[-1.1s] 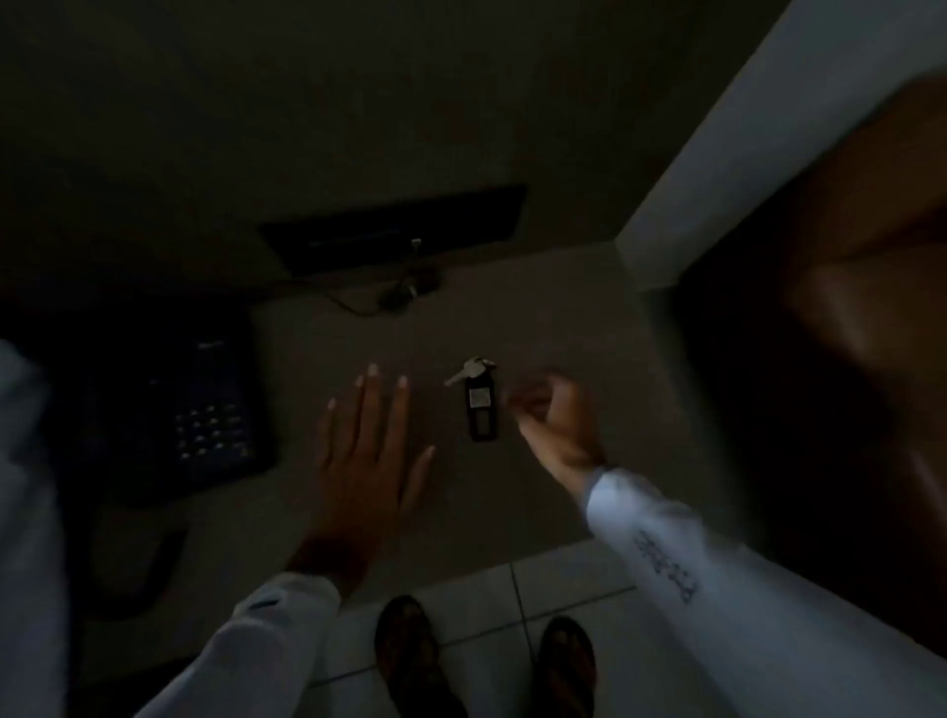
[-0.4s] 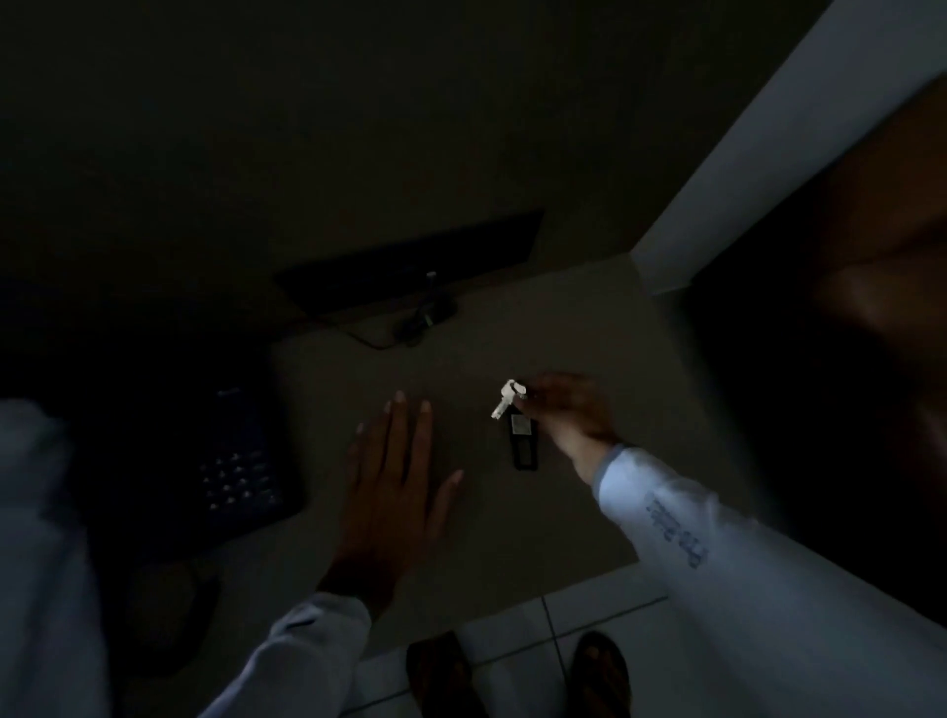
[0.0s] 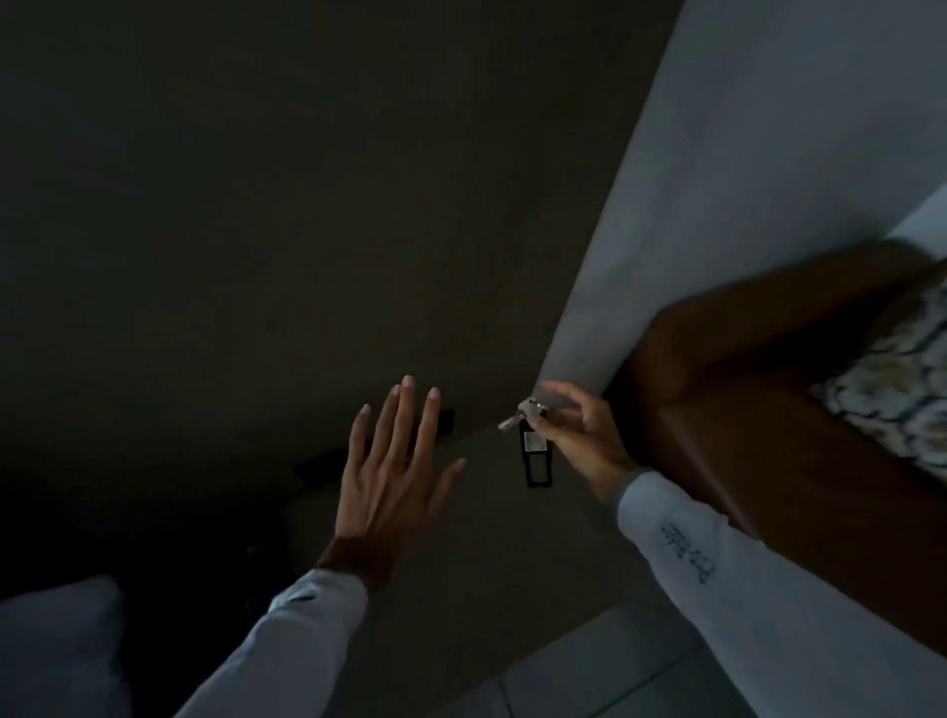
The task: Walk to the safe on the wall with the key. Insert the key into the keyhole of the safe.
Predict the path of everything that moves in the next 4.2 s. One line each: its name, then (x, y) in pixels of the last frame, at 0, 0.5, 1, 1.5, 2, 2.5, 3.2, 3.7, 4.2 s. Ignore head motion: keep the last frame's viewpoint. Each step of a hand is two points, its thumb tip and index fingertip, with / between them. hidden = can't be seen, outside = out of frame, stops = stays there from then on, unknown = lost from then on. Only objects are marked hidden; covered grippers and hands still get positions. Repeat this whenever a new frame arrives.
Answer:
silver key with black key tag: (534, 440) outside hidden hidden hidden hidden hidden hidden hidden
left hand: (455, 446)/(422, 391) outside unknown
right hand: (531, 426)/(535, 396) outside unknown

